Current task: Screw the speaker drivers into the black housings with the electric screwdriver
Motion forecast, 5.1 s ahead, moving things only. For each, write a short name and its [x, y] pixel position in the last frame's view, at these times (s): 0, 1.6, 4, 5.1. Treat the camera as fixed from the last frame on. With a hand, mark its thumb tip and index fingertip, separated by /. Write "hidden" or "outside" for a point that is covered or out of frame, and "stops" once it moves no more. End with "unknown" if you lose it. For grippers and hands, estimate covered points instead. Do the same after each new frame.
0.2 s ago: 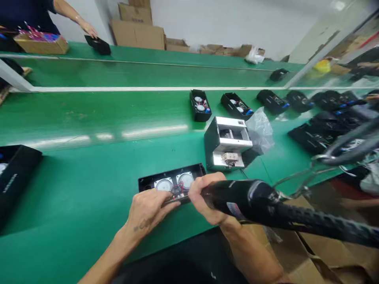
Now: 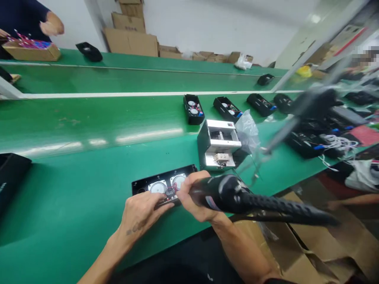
black electric screwdriver: [218, 193] [200, 182] [233, 150] [233, 150]
black speaker housing: [166, 187] [165, 185] [134, 119] [134, 119]
black speaker housing: [11, 180] [11, 180] outside [121, 204]
left hand: [169, 204]/[164, 199] [173, 195]/[171, 190] [112, 193]/[108, 176] [137, 218]/[137, 192]
right hand: [178, 193]/[184, 185] [153, 197]/[162, 177] [151, 223]/[150, 207] [161, 207]/[151, 211]

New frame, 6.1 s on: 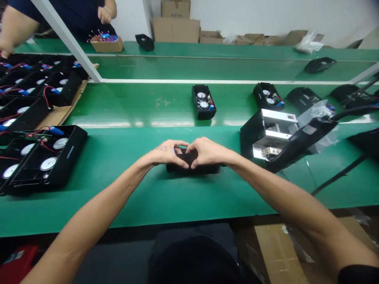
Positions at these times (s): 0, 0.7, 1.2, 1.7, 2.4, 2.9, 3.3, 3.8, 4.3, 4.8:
black electric screwdriver: [301, 143] [301, 143] [301, 143] [301, 143] outside outside [318, 161] [293, 171] outside [349, 142]
black speaker housing: [193, 160] [195, 160] [193, 161] [199, 169] [199, 171] [209, 169] [207, 170] [206, 169] [207, 169] [212, 169]
left hand: [188, 168]/[191, 149] [188, 167]/[191, 153] [188, 168]/[189, 156] [188, 182]/[190, 179] [192, 182]/[193, 180] [201, 181]/[203, 180] [200, 181]/[203, 180] [201, 181]/[203, 181] [199, 180]/[201, 179] [201, 179]/[207, 176]
right hand: [193, 168]/[188, 159] [192, 169]/[189, 160] [192, 168]/[192, 161] [261, 156]/[273, 143] [355, 138]/[370, 139] [314, 145]/[331, 136] [261, 159]/[272, 147] [243, 168]/[256, 163] [309, 142]/[326, 133] [295, 141]/[309, 133]

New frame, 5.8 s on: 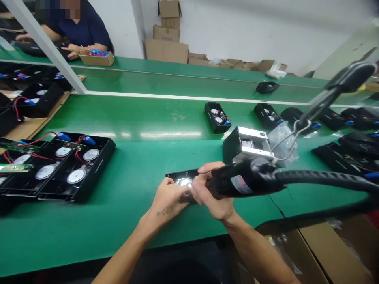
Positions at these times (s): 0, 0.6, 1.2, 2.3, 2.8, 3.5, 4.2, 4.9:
black electric screwdriver: [238, 180] [264, 183] [237, 181] [314, 184] [269, 161] stops
black speaker housing: [192, 185] [194, 185] [193, 186] [192, 171] [173, 114] [203, 134] stops
black speaker housing: [85, 166] [85, 166] [85, 166] [85, 166] [85, 166] [158, 189] [195, 191] [195, 191]
left hand: [188, 197]/[189, 197] [192, 195]/[191, 200] [189, 196]/[190, 197] [183, 182]/[184, 169] [179, 135]/[176, 124] [181, 196]/[190, 181] [150, 200]/[153, 194] [178, 205]/[190, 187]
right hand: [195, 184]/[203, 172] [207, 185]/[218, 173] [194, 185]/[203, 175] [256, 174]/[265, 164] unknown

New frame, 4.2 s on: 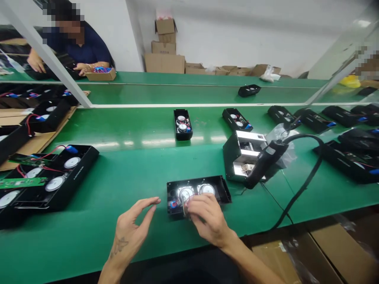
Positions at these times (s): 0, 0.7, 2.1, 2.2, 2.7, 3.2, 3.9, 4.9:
black speaker housing: [198, 196] [198, 195] [197, 185] [197, 186] [197, 186] [197, 186] [197, 185] [197, 194]
left hand: [155, 207]/[158, 200] [182, 211]/[193, 192] [188, 195]/[190, 179] [188, 195]/[189, 180] [188, 196]/[189, 181] [189, 197]/[187, 183] [188, 195]/[187, 183] [188, 207]/[191, 207]
right hand: [193, 210]/[190, 208] [200, 206]/[191, 209] [192, 196]/[186, 184] [193, 196]/[186, 184] [192, 197]/[186, 187] [192, 198]/[190, 189] [189, 199]/[190, 189] [247, 169]/[253, 164]

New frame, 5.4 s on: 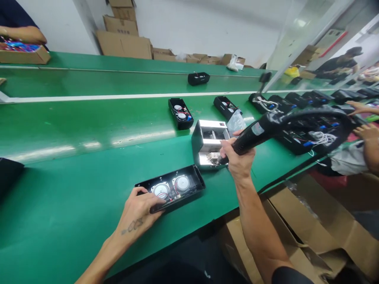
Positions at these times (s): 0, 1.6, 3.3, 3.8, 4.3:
black electric screwdriver: [252, 137] [168, 192] [212, 185] hidden hidden
black speaker housing: [171, 189] [165, 190] [154, 198] stops
left hand: [161, 205]/[164, 204] [160, 206]/[164, 208] [170, 208]/[167, 212] stops
right hand: [222, 142]/[233, 135] [137, 220]/[146, 185] [174, 194]/[183, 180] unknown

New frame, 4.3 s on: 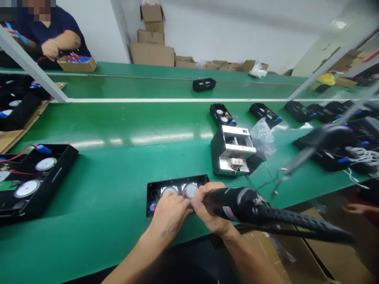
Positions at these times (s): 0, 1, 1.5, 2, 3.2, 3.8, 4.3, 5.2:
black speaker housing: [179, 195] [174, 117] stops
black speaker housing: [40, 178] [40, 178] [62, 184] [179, 189] [185, 191] [182, 182] stops
left hand: [188, 207]/[187, 211] [139, 154]/[137, 142] [102, 191]/[96, 176] unknown

